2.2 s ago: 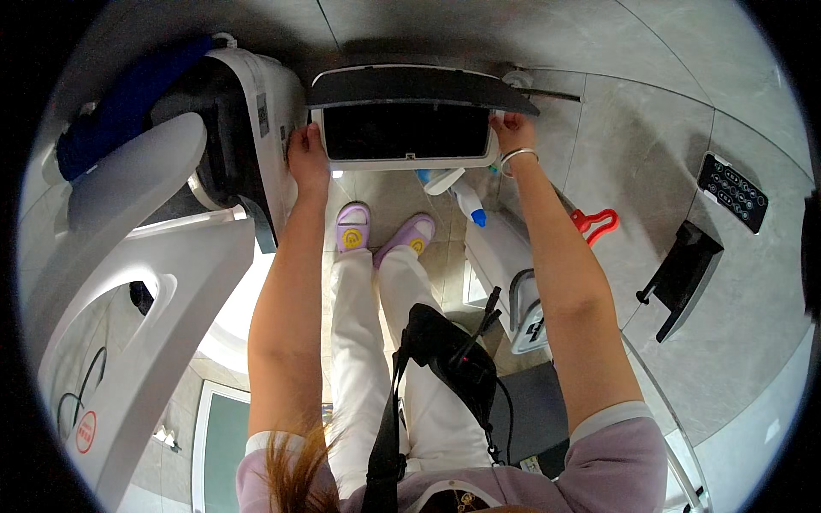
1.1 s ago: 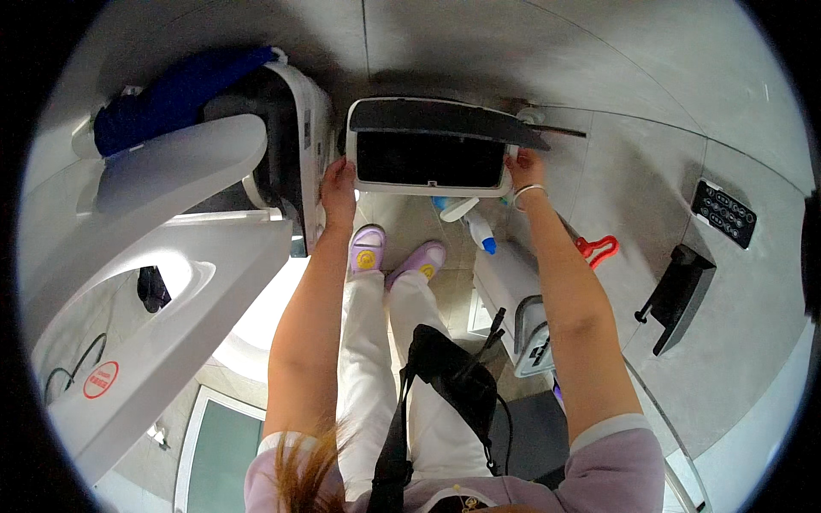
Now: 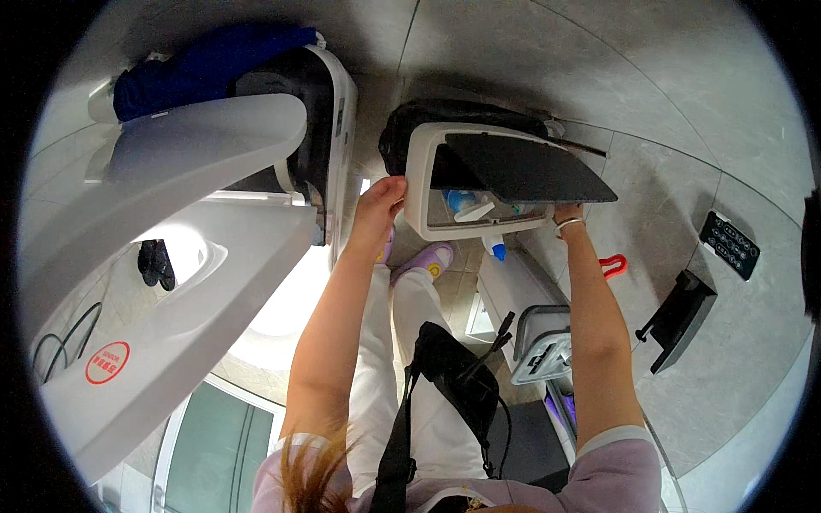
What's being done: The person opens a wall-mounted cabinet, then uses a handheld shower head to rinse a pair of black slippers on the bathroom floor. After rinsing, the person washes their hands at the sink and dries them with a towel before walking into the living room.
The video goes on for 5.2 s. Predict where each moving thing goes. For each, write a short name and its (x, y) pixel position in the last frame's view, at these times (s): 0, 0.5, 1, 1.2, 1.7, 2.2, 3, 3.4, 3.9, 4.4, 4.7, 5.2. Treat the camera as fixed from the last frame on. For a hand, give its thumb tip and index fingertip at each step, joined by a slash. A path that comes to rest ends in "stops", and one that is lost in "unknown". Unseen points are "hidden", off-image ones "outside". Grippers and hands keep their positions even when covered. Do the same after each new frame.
white trash bin lid with dark flap: (485, 180) (480, 176) (484, 174) (472, 152) (467, 156) (468, 159) (468, 165) (464, 165) (464, 160) (463, 154) (464, 147) (459, 152)
left hand: (398, 183)/(406, 181) (382, 178)/(389, 185) (366, 172)/(383, 179) (372, 156)/(376, 160) (378, 157)/(377, 155) (383, 162)/(378, 163) (381, 173)/(378, 175) (379, 170)/(374, 170) (385, 164)/(374, 159) (383, 155)/(374, 150) (385, 145)/(375, 143) (378, 146)/(367, 143)
right hand: (553, 193)/(558, 181) (565, 197)/(567, 195) (577, 185)/(581, 187) (554, 165)/(560, 157) (541, 164)/(548, 152) (542, 167)/(547, 156) (538, 176)/(546, 168) (533, 179)/(542, 171) (534, 173)/(542, 161) (533, 169)/(541, 158) (537, 160)/(545, 151) (531, 164)/(538, 157)

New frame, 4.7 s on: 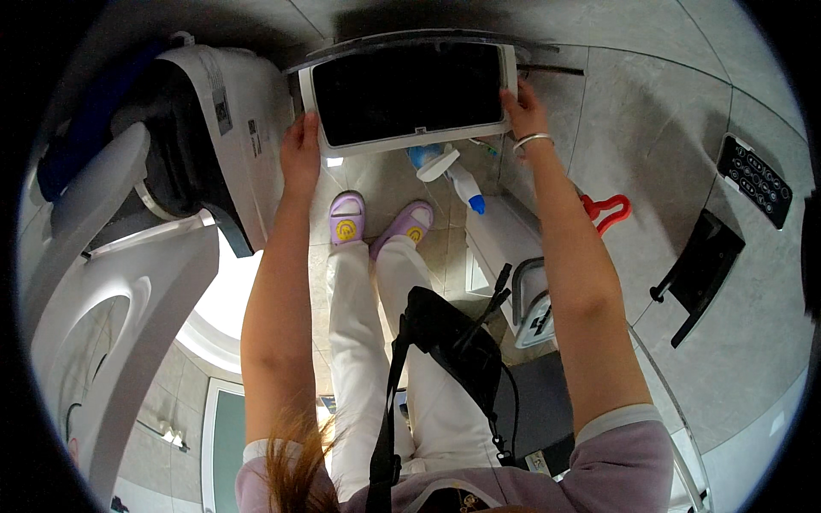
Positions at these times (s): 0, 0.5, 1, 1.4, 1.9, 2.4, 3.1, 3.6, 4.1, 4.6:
left hand: (313, 114)/(310, 114) (308, 117)/(303, 116) (313, 134)/(307, 132) (312, 137)/(307, 136) (324, 146)/(323, 142) (304, 119)/(290, 95) (298, 130)/(293, 125) (319, 126)/(317, 129) (313, 128)/(304, 129) (307, 113)/(295, 113)
right hand: (500, 91)/(511, 79) (496, 97)/(505, 88) (494, 105)/(502, 93) (489, 107)/(496, 93) (497, 115)/(503, 100) (503, 88)/(507, 67) (502, 79)/(504, 72) (487, 94)/(493, 85) (481, 101)/(487, 92) (485, 97)/(487, 90)

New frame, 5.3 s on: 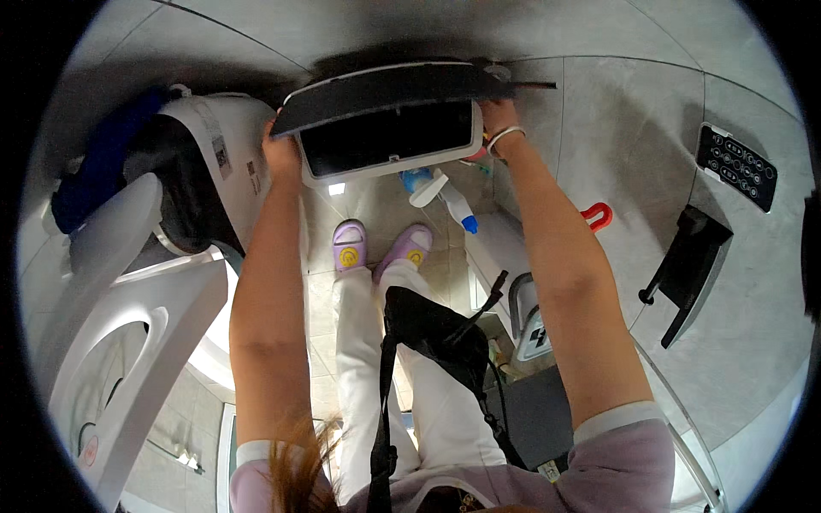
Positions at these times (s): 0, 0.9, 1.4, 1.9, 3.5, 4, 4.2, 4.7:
white trash bin lid with dark flap: (387, 123) (381, 145) stops
left hand: (282, 113)/(286, 116) (327, 250)/(325, 237) (276, 413)/(269, 390) (299, 484)/(278, 472) (226, 509)/(222, 503) (241, 481)/(240, 475) (251, 472)/(250, 467) (251, 471)/(253, 468)
right hand: (476, 94)/(475, 88) (480, 194)/(487, 198) (342, 487)/(341, 465) (370, 463)/(370, 448) outside outside (235, 511)/(238, 508) (241, 445)/(246, 445)

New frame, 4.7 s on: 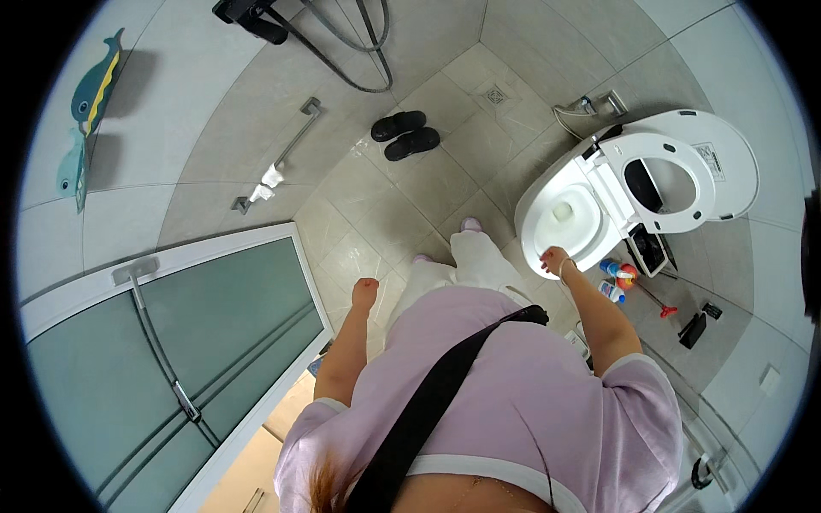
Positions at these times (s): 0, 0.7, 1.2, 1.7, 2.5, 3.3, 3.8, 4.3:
black handheld shower head: hidden hidden hidden hidden hidden hidden outside (433, 95)
left hand: (377, 282)/(375, 283) (388, 221)/(383, 224) (330, 107)/(334, 110) (321, 161)/(326, 163) (318, 164)/(324, 170) (383, 63)/(387, 60) outside outside
right hand: (541, 256)/(539, 261) (488, 206)/(490, 211) (426, 73)/(426, 76) unknown

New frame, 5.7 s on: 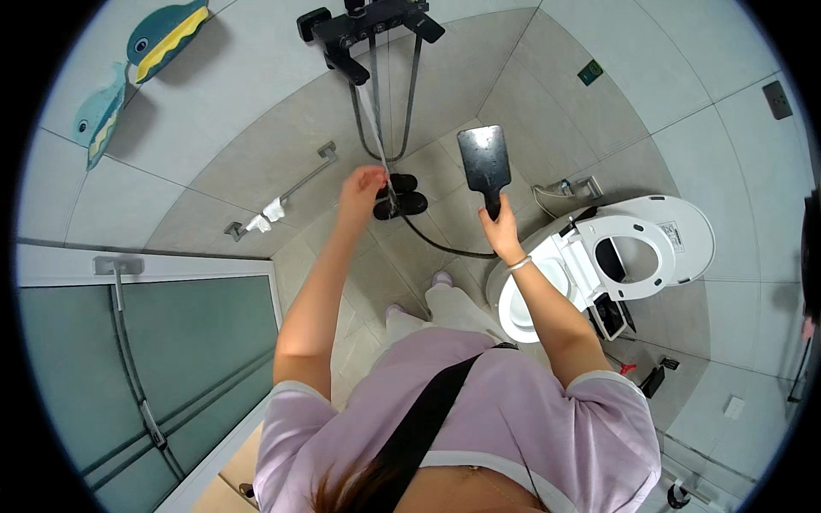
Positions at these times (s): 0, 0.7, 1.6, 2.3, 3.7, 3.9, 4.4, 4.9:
black handheld shower head: (485, 164) (522, 162) (524, 200) (488, 200) (477, 194) (471, 195) (462, 202) (438, 236)
left hand: (377, 176)/(382, 172) (349, 43)/(337, 29) (432, 46)/(413, 46) (423, 35)/(422, 43) (415, 27)/(406, 23) (390, 20)/(383, 7) (394, 45)/(376, 38) (357, 344)/(354, 351)
right hand: (481, 208)/(492, 201) (515, 198)/(525, 186) (522, 240)/(530, 227) (501, 236)/(507, 220) (492, 229)/(496, 214) (490, 230)/(493, 215) (481, 233)/(483, 218) (465, 259)/(465, 242)

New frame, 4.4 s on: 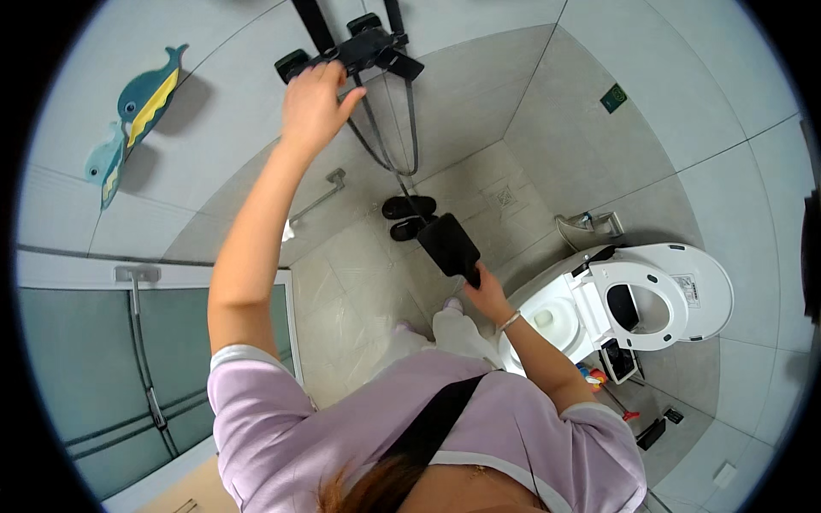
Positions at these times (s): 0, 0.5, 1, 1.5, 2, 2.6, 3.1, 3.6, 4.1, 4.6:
black handheld shower head: (450, 248) (426, 278) (391, 301) (395, 286) (409, 273) (438, 280) (468, 266) (457, 266) (447, 262) (455, 256)
left hand: (353, 98)/(333, 92) (347, 368)/(344, 374) (359, 379)/(361, 383) (361, 389)/(361, 392) (367, 383)/(367, 385) stops
right hand: (466, 282)/(472, 265) (450, 305)/(453, 287) (422, 321)/(421, 304) (414, 313)/(419, 300) (421, 305)/(428, 292) (447, 311)/(453, 301) (468, 300)/(475, 293) (458, 301)/(464, 301) (448, 298)/(455, 299) (456, 292)/(462, 293)

